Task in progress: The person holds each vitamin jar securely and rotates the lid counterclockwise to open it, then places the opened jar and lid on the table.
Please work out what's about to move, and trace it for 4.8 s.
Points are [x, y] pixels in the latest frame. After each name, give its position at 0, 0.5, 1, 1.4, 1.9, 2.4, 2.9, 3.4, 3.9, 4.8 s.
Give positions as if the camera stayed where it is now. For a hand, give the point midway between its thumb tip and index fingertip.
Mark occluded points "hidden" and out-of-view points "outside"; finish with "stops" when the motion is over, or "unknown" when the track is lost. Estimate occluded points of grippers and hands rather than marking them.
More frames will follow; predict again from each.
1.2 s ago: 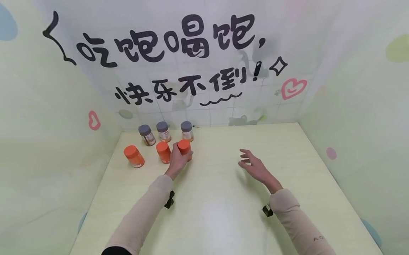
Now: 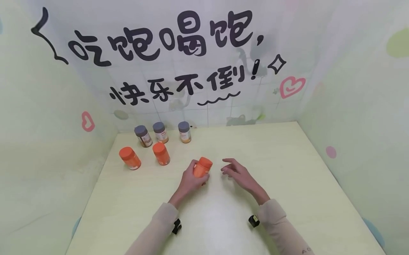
orange vitamin jar: [201, 170] [210, 174] [216, 171] [216, 170] [214, 170] [216, 169] [213, 169] [214, 164] stops
orange jar lid: [206, 163] [216, 167] [222, 164] [223, 163] [221, 162] [223, 162] [220, 162] [220, 158] stops
left hand: [200, 169] [209, 175] [209, 168] [207, 167] [208, 169] [213, 171] [210, 170] [208, 166] stops
right hand: [218, 164] [209, 167] [215, 165] [216, 163] [216, 163] [216, 165] [211, 163] [214, 158] [209, 157] [211, 155]

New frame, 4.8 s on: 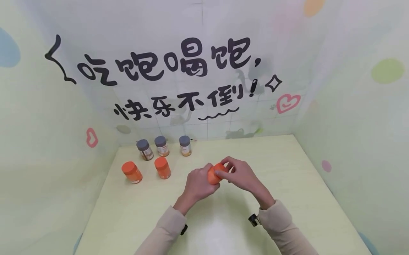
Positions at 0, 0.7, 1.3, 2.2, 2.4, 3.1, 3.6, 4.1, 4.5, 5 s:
left hand: [211, 177] [212, 180] [210, 180] [210, 181] [210, 182] [213, 184] stops
right hand: [212, 170] [212, 170] [211, 174] stops

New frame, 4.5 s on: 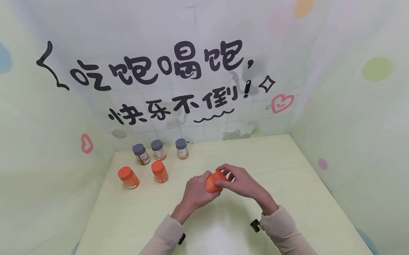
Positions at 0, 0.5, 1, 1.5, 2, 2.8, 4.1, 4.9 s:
orange vitamin jar: [212, 184] [212, 185] [212, 182] [212, 176] [220, 169] [239, 167] [243, 165] [243, 165]
orange jar lid: [220, 177] [219, 178] [220, 176] [232, 166] [245, 168] [259, 166] [261, 161] [255, 166]
left hand: [212, 184] [212, 186] [212, 183] [214, 177] [220, 167] [235, 165] [230, 166] [182, 157]
right hand: [210, 177] [210, 177] [210, 178] [222, 168] [236, 169] [251, 167] [254, 162] [247, 165]

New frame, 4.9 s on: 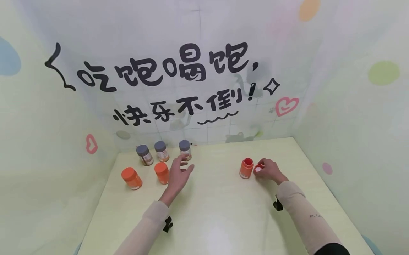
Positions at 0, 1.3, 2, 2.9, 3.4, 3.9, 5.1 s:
orange vitamin jar: [163, 176] [163, 176] [164, 177] [187, 171] [208, 177] [216, 181] [218, 179]
orange jar lid: [160, 168] [160, 168] [161, 168] [191, 162] [214, 172] [220, 175] hidden
left hand: [185, 159] [157, 164] [159, 168] [189, 163] [209, 179] [213, 181] [211, 177]
right hand: [251, 168] [254, 172] [255, 170] [239, 158] [217, 164] [212, 172] [216, 172]

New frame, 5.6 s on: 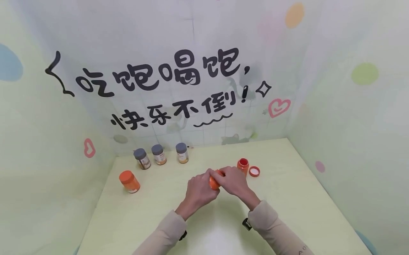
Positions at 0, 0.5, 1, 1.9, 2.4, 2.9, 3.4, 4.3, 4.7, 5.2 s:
orange jar lid: [219, 174] [220, 174] [220, 176] [214, 176] [216, 176] [217, 175] [212, 175] stops
right hand: [211, 177] [213, 177] [213, 179] [207, 177] [208, 177] [208, 177] [203, 176] [203, 176] [209, 167] [204, 175]

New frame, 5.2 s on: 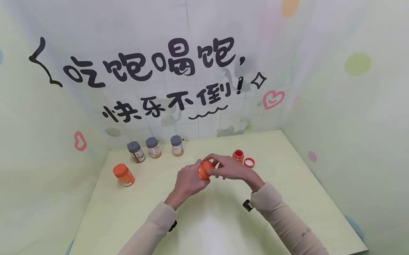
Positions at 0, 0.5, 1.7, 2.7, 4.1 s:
orange vitamin jar: [203, 173] [203, 171] [206, 171] [205, 166] [206, 163]
orange jar lid: [208, 166] [208, 164] [211, 165] [210, 159] [218, 155]
left hand: [200, 173] [201, 172] [203, 171] [202, 166] [205, 164]
right hand: [199, 168] [199, 167] [204, 163] [201, 160] [208, 157]

